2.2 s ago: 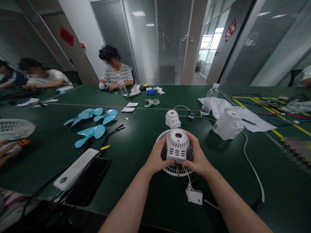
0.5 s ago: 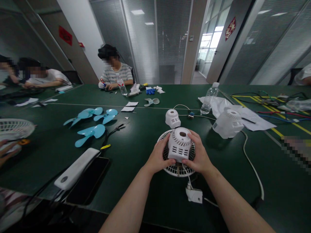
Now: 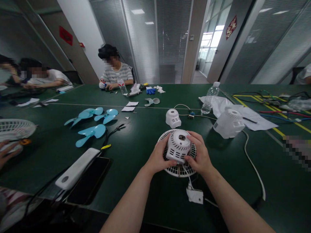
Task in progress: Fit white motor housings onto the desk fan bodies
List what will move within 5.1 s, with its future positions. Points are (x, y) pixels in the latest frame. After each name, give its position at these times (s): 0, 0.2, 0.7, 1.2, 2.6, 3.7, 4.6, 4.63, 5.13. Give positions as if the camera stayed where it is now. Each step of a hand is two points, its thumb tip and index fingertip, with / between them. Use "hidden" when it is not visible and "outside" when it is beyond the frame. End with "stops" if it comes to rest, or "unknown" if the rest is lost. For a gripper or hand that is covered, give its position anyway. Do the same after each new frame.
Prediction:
right hand: (184, 156)/(186, 136) (183, 155)/(186, 134) (184, 155)/(185, 133) (186, 155)/(185, 137) (184, 150)/(184, 132) (186, 165)/(186, 129) unknown

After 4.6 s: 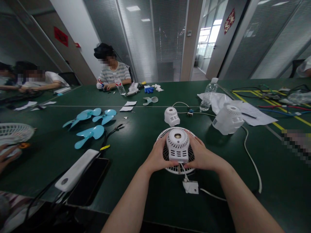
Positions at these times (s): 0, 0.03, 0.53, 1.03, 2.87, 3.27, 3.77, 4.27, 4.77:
desk fan body with round white grille: (176, 153) (176, 153) (176, 153) (173, 149) (170, 144) (175, 147) stops

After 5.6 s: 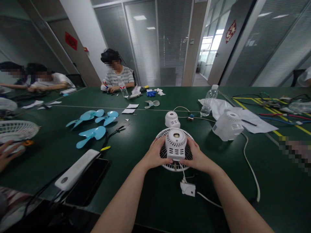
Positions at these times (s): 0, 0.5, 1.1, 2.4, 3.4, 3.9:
white vented motor housing: (176, 144) (176, 144) (177, 144) (181, 138) (180, 139) (179, 140)
left hand: (172, 161)/(169, 136) (172, 160)/(168, 136) (169, 154)/(166, 136) (171, 150)/(169, 137) (169, 148)/(168, 136) (155, 139)/(155, 138)
right hand: (179, 161)/(182, 135) (179, 159)/(181, 136) (184, 157)/(186, 132) (187, 151)/(188, 132) (186, 153)/(187, 131) (181, 154)/(186, 133)

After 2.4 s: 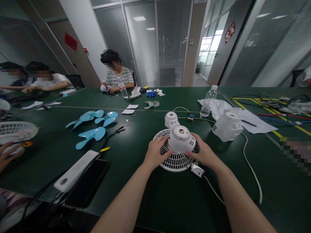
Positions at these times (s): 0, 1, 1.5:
left hand: (171, 150)/(169, 137) (169, 149)/(168, 137) (154, 140)/(155, 139)
right hand: (187, 152)/(188, 133) (185, 154)/(186, 132) (181, 154)/(186, 133)

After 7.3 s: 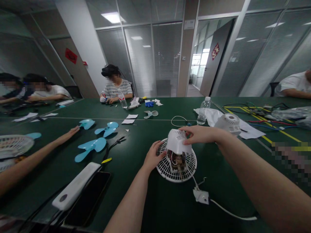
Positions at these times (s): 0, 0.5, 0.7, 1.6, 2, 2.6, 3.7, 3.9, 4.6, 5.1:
white vented motor housing: (178, 142) (175, 146) (175, 148) (176, 152) (177, 151) (176, 151) (176, 149) (176, 149) (175, 152) (177, 154)
left hand: (166, 151)/(164, 142) (165, 151)/(163, 141) (164, 151)/(164, 141) (164, 151)/(165, 140) (177, 172)/(167, 140) (176, 170)/(168, 138) (175, 166)/(168, 139) (175, 167)/(169, 140) unknown
right hand: (184, 143)/(177, 130) (178, 150)/(174, 132) (179, 154)/(174, 136) (183, 168)/(185, 139) (193, 179)/(186, 147) (184, 168)/(186, 145) (179, 162)/(185, 143) (178, 163)/(184, 143) (180, 167)/(185, 146) (178, 168)/(185, 144)

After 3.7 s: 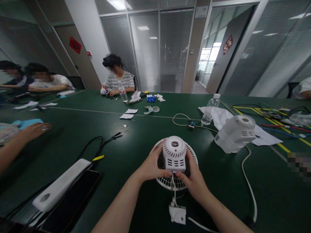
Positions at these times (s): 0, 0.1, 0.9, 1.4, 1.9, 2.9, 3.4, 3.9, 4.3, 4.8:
white vented motor housing: (174, 153) (174, 154) (174, 157) stops
desk fan body with round white grille: (175, 166) (175, 166) (176, 166) (175, 168) (173, 169) stops
right hand: (177, 170)/(186, 147) (177, 171)/(186, 148) (178, 177)/(186, 151) (176, 177)/(187, 148) (176, 176)/(185, 147) (175, 178)/(186, 148) (173, 182)/(189, 150) (175, 178)/(188, 150) stops

